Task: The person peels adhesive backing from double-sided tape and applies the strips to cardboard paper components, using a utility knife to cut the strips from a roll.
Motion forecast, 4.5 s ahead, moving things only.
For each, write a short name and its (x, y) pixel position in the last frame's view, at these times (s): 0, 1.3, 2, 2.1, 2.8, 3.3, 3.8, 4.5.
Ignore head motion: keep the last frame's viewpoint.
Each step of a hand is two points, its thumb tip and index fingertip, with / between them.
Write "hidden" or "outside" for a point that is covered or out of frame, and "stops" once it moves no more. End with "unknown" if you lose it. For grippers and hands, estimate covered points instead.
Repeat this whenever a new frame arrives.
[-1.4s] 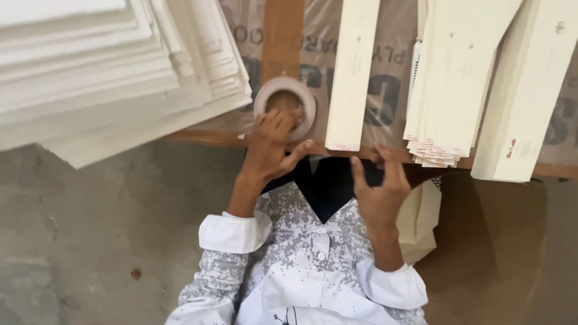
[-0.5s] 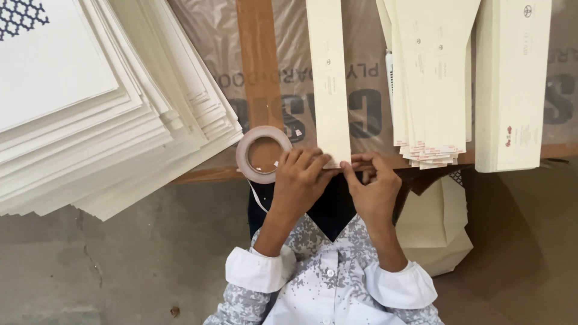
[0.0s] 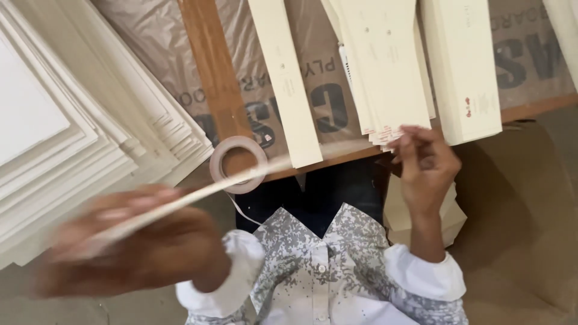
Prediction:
cream cardboard strip: (248, 174) (272, 137) (266, 137) (266, 136) (268, 138) (262, 135) (272, 150) (269, 153)
white utility knife: (347, 72) (368, 83) (362, 71) (357, 73) (260, 74) (242, 70) (248, 84) (249, 87)
left hand: (153, 213)/(131, 200) (233, 53)/(228, 51) (226, 55)/(222, 49) (226, 58)/(222, 53) (234, 60)/(220, 50) (212, 50)/(210, 47) (229, 56)/(226, 51) (226, 55)/(226, 58)
right hand: (401, 137)/(397, 133) (369, 75)/(367, 57) (360, 83)/(366, 58) (360, 79)/(363, 60) (252, 65)/(258, 66) (240, 65)/(242, 66) (246, 77)/(246, 75) (245, 79)/(247, 75)

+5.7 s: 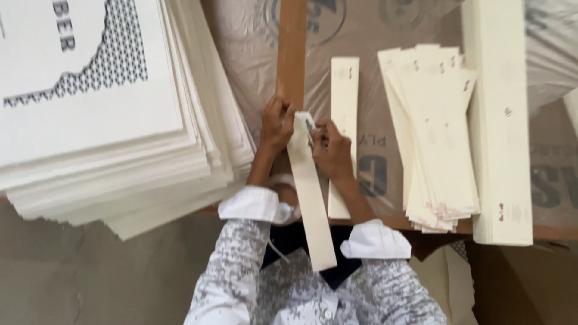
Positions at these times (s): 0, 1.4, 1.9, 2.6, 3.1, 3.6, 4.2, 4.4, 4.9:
cream cardboard strip: (311, 194) (308, 198) (307, 198) (301, 197) (299, 202) (297, 198) (294, 189) (297, 181) (296, 168)
white utility knife: (312, 137) (316, 138) (313, 138) (334, 139) (334, 147) (352, 144) (330, 125) (305, 115) (269, 108)
left hand: (293, 105)/(289, 107) (276, 98)/(277, 109) (283, 101)/(286, 102) (284, 105)/(279, 104) (265, 106)/(275, 102) (268, 103)/(263, 87) (272, 95)/(272, 89) (282, 103)/(278, 98) (286, 103)/(282, 99)
right hand: (313, 131)/(315, 128) (321, 130)/(317, 131) (320, 131)/(316, 132) (321, 131)/(318, 132) (321, 133)/(317, 134) (322, 134)/(319, 135) (315, 127)/(321, 116) (307, 121)/(313, 103) (307, 127)/(301, 103)

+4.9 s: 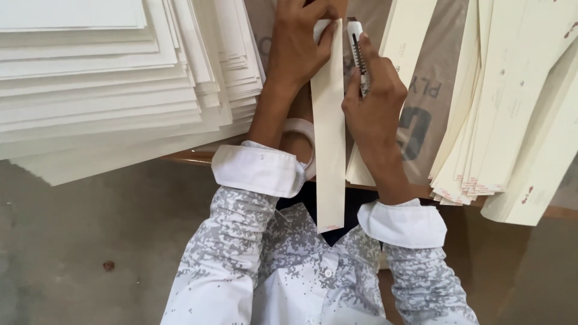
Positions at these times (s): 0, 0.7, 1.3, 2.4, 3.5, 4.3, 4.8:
cream cardboard strip: (330, 128) (330, 136) (330, 138) (336, 169) (442, 195) (430, 254) (455, 222)
white utility knife: (359, 60) (345, 57) (381, 100) (467, 258) outside stops
left hand: (335, 21)/(330, 13) (337, 22)/(332, 17) (338, 19)/(341, 10) (350, 56)/(326, 37) (433, 236)/(414, 195) (411, 248)/(427, 216) (410, 245)/(412, 239)
right hand: (360, 71)/(365, 30) (352, 69)/(355, 33) (359, 98)/(358, 63) (406, 191)/(433, 170) (415, 241)/(417, 223) (533, 261)/(549, 254) (553, 264)/outside

